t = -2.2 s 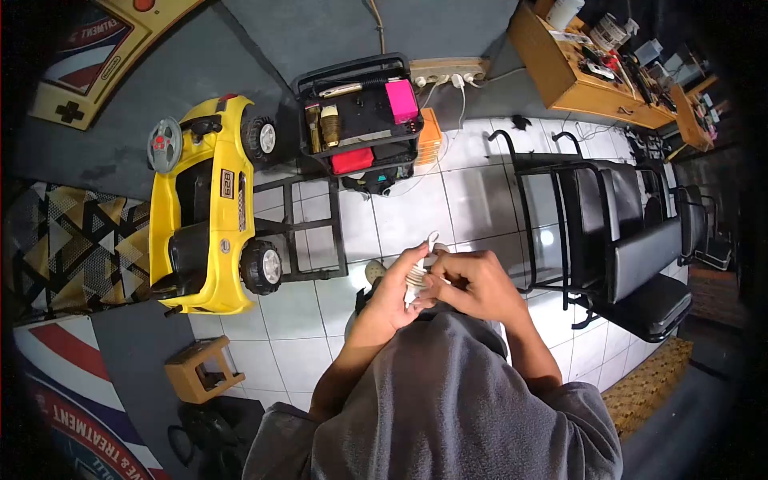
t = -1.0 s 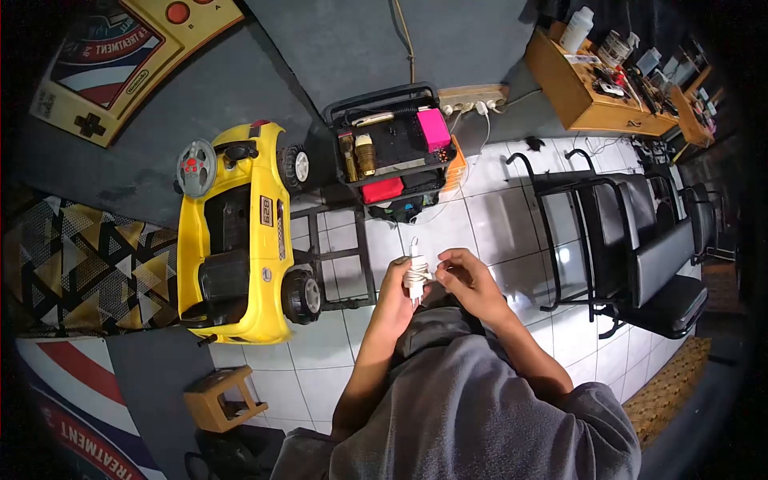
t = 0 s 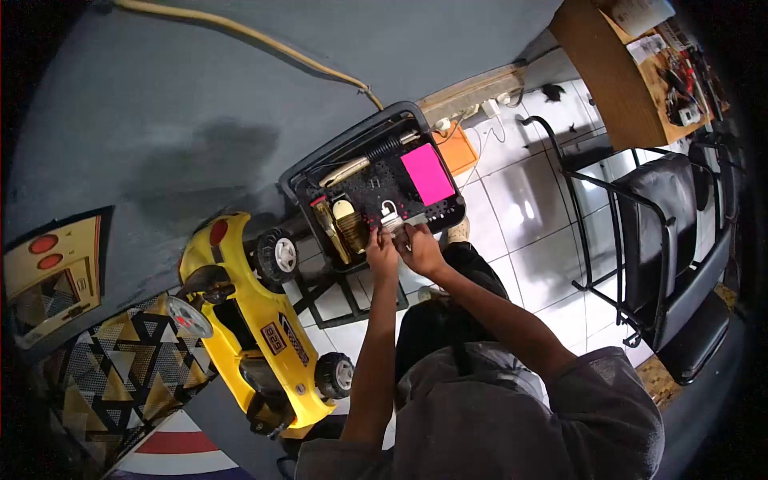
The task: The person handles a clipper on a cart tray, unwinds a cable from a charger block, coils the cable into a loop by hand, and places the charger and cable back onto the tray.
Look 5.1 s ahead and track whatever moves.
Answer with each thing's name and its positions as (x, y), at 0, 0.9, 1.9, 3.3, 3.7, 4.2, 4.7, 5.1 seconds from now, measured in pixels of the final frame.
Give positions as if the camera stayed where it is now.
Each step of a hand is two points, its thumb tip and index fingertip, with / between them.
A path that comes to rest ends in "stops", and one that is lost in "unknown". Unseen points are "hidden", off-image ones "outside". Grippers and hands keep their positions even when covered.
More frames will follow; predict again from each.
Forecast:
white charger with wrapped cord: (391, 221) (397, 188) hidden (400, 191) stops
white charger block: (491, 108) (491, 108) (495, 107) (410, 226) (386, 213) stops
white charging cable: (499, 134) (499, 134) (499, 134) (436, 229) (457, 239) (457, 259) (426, 192) (488, 286)
left hand: (386, 227)/(380, 225) (395, 197)/(389, 192) (494, 145)/(490, 144) (405, 216)/(411, 214) (395, 212)/(381, 210) (438, 305)/(455, 309) (384, 324)/(397, 310) (466, 357)/(492, 332)
right hand: (398, 244)/(401, 234) (397, 215)/(412, 189) (489, 111)/(504, 113) (423, 251)/(427, 241) (417, 249)/(418, 235) (432, 254)/(441, 244) (524, 300)/(536, 292) (469, 389)/(475, 372)

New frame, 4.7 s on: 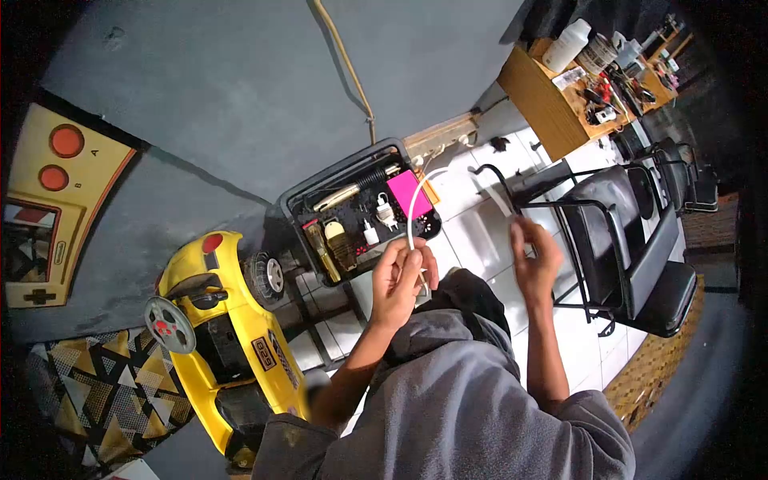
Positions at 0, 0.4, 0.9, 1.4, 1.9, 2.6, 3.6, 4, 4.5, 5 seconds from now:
white charging cable: (422, 186) (471, 251) (487, 308) (505, 286) (391, 289) (432, 280) (442, 267) (434, 259) (474, 287) (378, 291)
left hand: (416, 256)/(424, 245) (486, 270)/(496, 258) (509, 279)/(516, 285) (539, 305)/(546, 321) (410, 327)/(444, 314) (451, 296)/(471, 285) (459, 280)/(459, 295) (445, 291)/(426, 279) (493, 302)/(487, 337) (383, 306)/(410, 328)
right hand: (512, 231)/(519, 220) (495, 304)/(495, 290) (556, 260)/(554, 243) (576, 243)/(538, 248) (511, 279)/(507, 284) (496, 313)/(494, 296) (477, 352)/(483, 324) (493, 315)/(486, 324) (522, 293)/(515, 305) (506, 279)/(506, 266)

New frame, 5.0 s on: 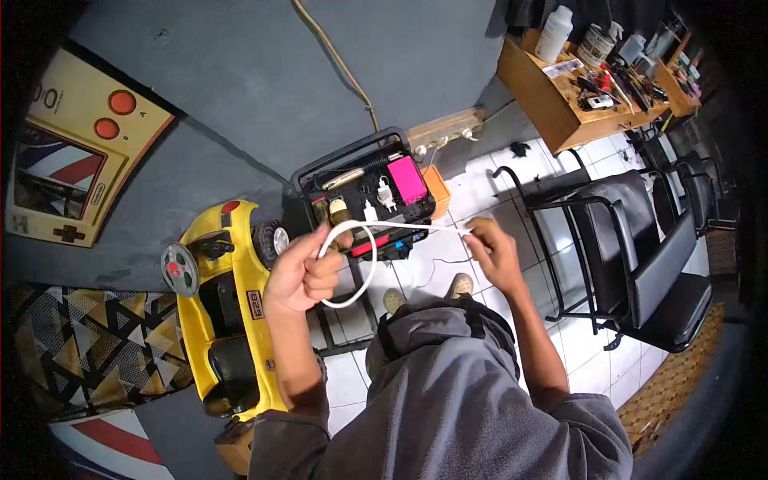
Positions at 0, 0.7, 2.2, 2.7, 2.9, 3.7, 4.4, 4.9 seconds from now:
white charging cable: (358, 252) (288, 205) (436, 286) (429, 291) (371, 251) (398, 243) (433, 276) (431, 286)
left hand: (321, 224)/(339, 245) (227, 207)/(239, 216) (390, 264)/(399, 293) (397, 270)/(397, 296) (314, 244)/(323, 258) (405, 258)/(407, 268) (396, 263)/(412, 292) (403, 253)/(423, 273)
right hand: (467, 239)/(468, 227) (465, 273)/(460, 260) (455, 271)/(444, 265) (459, 237)/(458, 230) (441, 258)/(434, 255) (432, 302)/(434, 290) (453, 261)/(450, 230) (454, 261)/(450, 244)

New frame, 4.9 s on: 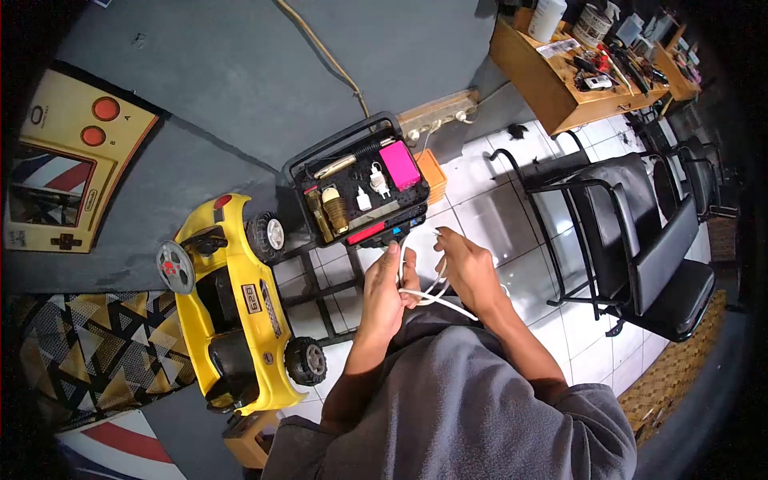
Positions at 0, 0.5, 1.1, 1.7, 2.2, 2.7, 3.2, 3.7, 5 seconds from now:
white charging cable: (421, 276) (394, 263) (395, 265) (420, 269) (389, 253) (395, 250) (425, 261) (368, 233) (420, 277)
left hand: (390, 243)/(412, 264) (368, 241)/(386, 259) (348, 243)/(355, 264) (374, 248)/(406, 270) (333, 236)/(350, 251) (340, 233)/(349, 248) (386, 242)/(407, 256) (326, 232)/(353, 235) (387, 258)/(411, 270)
right hand: (446, 249)/(441, 231) (465, 263)/(458, 279) (439, 247)/(420, 245) (440, 250)/(426, 252) (444, 257)/(434, 250) (478, 227)/(472, 215) (439, 253)/(421, 248) (440, 281)/(425, 248) (429, 249)/(423, 244)

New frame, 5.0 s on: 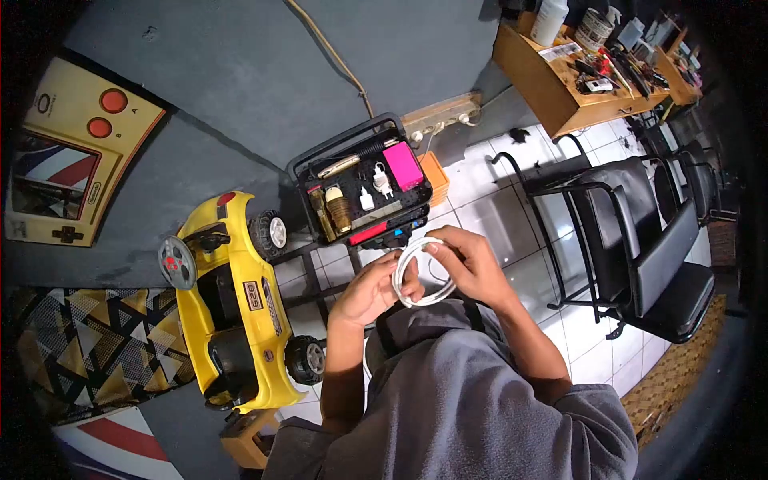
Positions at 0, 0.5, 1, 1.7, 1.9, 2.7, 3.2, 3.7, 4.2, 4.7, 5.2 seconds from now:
white charging cable: (424, 271) (408, 248) (429, 263) (438, 276) (440, 261) (441, 264) (426, 233) (372, 212) (423, 247) (429, 253) (434, 253)
left hand: (391, 252)/(415, 265) (362, 223)/(381, 238) (399, 235)/(426, 255) (432, 250)/(439, 271) (415, 230)/(418, 255) (402, 231)/(408, 254) (385, 234)/(409, 244) (318, 219)/(349, 230) (377, 235)/(413, 239) (401, 229)/(422, 225) (405, 230)/(425, 227)
right hand: (434, 244)/(428, 239) (455, 240)/(452, 226) (455, 243)/(444, 241) (455, 256)/(451, 247) (462, 244)/(458, 231) (477, 222)/(460, 216) (437, 273)/(432, 236) (451, 300)/(444, 285) (450, 238)/(438, 228) (447, 247)/(438, 230) (449, 244)/(457, 215)

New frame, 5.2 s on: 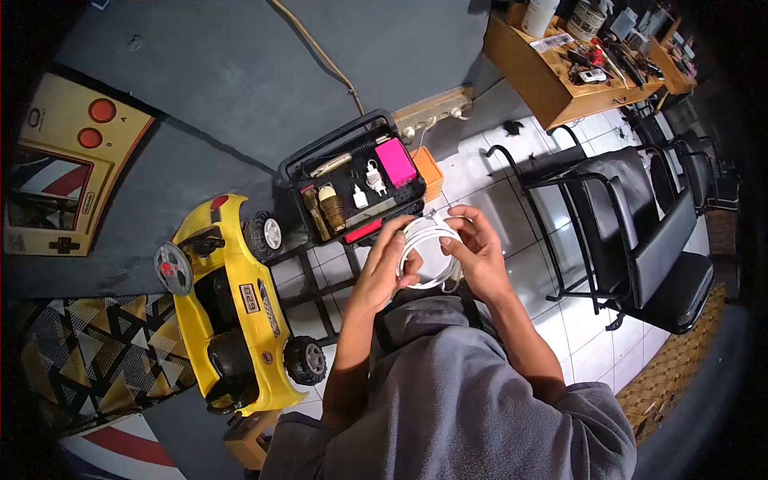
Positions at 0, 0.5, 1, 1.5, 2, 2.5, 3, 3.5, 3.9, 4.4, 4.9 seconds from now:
white charging cable: (427, 251) (388, 237) (423, 264) (425, 263) (430, 267) (435, 273) (432, 277) (427, 240) (429, 249) (428, 264) (432, 277)
left hand: (397, 229)/(417, 225) (338, 219)/(367, 226) (390, 239)/(416, 246) (402, 227)/(410, 256) (392, 242)/(424, 258) (411, 229)/(428, 265) (420, 248)/(435, 266) (384, 216)/(408, 227) (387, 226)/(413, 237) (404, 234)/(422, 248) (418, 230)/(433, 246)
right hand: (442, 241)/(450, 211) (446, 249)/(436, 239) (444, 252)/(434, 246) (438, 240)/(441, 212) (441, 251)/(428, 229) (439, 261)/(434, 240) (448, 259)/(441, 249) (447, 241)/(448, 214) (451, 237)/(447, 211) (443, 254)/(439, 230) (439, 263)/(435, 244)

